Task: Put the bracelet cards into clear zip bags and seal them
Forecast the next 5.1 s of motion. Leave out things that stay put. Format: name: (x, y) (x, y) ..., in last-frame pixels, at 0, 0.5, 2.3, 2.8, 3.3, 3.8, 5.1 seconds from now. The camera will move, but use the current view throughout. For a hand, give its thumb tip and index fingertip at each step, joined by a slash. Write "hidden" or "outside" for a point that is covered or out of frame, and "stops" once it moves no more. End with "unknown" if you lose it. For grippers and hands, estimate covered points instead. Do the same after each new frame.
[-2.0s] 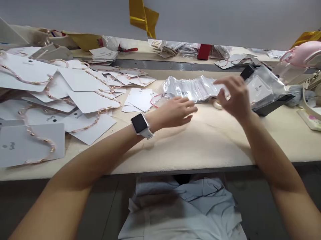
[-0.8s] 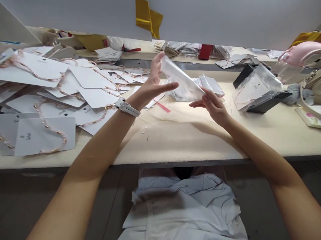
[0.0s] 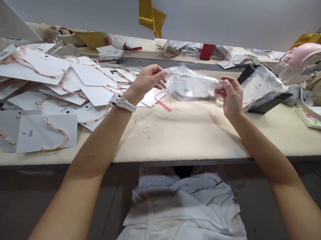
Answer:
clear plastic bag: (192, 81) (196, 79) (121, 65) (68, 22) (89, 39) (107, 54) (126, 142)
white card with pink bracelet: hidden hidden hidden (141, 77) (163, 39) (180, 124) (182, 128)
left hand: (168, 72)/(165, 78) (159, 72)/(157, 71) (80, 21)/(83, 14) (44, 35)/outside unknown
right hand: (223, 81)/(219, 79) (234, 80)/(236, 68) (178, 113)/(174, 113) (146, 86)/(146, 81) (174, 34)/(171, 38) (177, 140)/(184, 136) (190, 123)/(179, 124)

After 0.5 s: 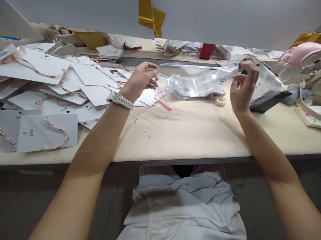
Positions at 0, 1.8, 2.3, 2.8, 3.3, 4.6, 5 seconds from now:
clear plastic bag: (196, 79) (121, 65) (68, 22) (89, 39) (107, 54) (126, 141) (126, 137)
white card with pink bracelet: hidden hidden (141, 77) (163, 39) (180, 123) stops
left hand: (159, 72)/(157, 70) (80, 21)/(83, 14) (44, 35)/outside unknown
right hand: (233, 79)/(235, 67) (177, 112)/(174, 113) (146, 86)/(146, 81) (174, 34)/(171, 38) (177, 139)/(184, 136) (189, 122)/(179, 124) (192, 126)/(183, 123)

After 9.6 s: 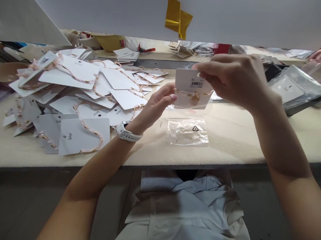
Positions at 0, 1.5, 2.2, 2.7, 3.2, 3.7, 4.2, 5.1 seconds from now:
clear plastic bag: (190, 119) (186, 124) (180, 103) (199, 88) (197, 110) (233, 67) (238, 66) (197, 113)
white card with pink bracelet: (194, 89) (185, 97) (179, 113) (202, 115) (200, 124) (212, 101) (215, 106) (200, 136)
left hand: (177, 95)/(186, 88) (172, 86)/(176, 86) (156, 78)/(163, 60) (188, 105)/(189, 90) (187, 102)/(190, 104) (192, 115)/(196, 106) (191, 123)/(198, 103) (194, 115)/(201, 101)
right hand: (201, 70)/(192, 72) (190, 103)/(182, 100) (192, 97)/(186, 96) (214, 78)/(213, 88) (201, 88)/(207, 92) (256, 56)/(253, 61) (271, 52)/(264, 61) (208, 81)/(210, 83)

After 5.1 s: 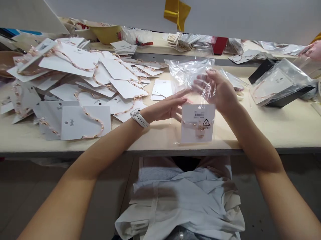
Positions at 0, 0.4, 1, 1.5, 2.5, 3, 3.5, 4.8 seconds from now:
clear plastic bag: (195, 101) (191, 107) (192, 114) (192, 114) (192, 115) (191, 115) (195, 114) (190, 112)
left hand: (191, 101)/(198, 90) (180, 85)/(184, 80) (186, 98)/(192, 86) (185, 102)/(193, 88) (183, 98)/(193, 86) (184, 96)/(194, 84) (186, 98)/(191, 81) (173, 88)/(172, 78)
right hand: (205, 71)/(207, 72) (196, 89)/(199, 78) (182, 92)/(180, 87) (184, 91)/(185, 90) (193, 79)/(191, 83) (196, 76)/(194, 82) (237, 53)/(224, 61) (237, 79)/(232, 73)

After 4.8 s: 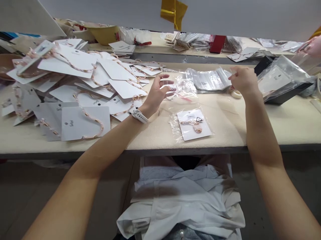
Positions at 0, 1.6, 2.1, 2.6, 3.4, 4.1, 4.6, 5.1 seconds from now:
left hand: (171, 87)/(170, 77) (177, 94)/(182, 79) (178, 92)/(183, 78) (176, 91)/(182, 78) (177, 92)/(182, 80) (176, 92)/(182, 80) (176, 91)/(182, 79) (175, 87)/(179, 83)

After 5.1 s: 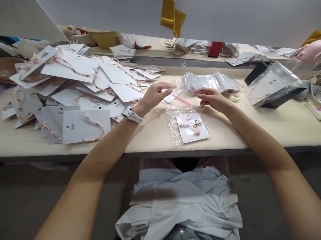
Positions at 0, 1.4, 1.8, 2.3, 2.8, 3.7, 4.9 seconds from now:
clear plastic bag: (188, 119) (189, 126) (189, 126) (189, 126) (187, 126) stops
left hand: (174, 91)/(177, 87) (177, 136)/(188, 128) (175, 137)/(189, 129) (175, 138)/(188, 131) (173, 153)/(187, 136) (177, 133)/(187, 111) unknown
right hand: (195, 97)/(192, 95) (201, 121)/(204, 114) (202, 120)/(204, 113) (201, 121)/(204, 115) (201, 122)/(201, 117) (195, 140)/(189, 122) (197, 150)/(201, 135)

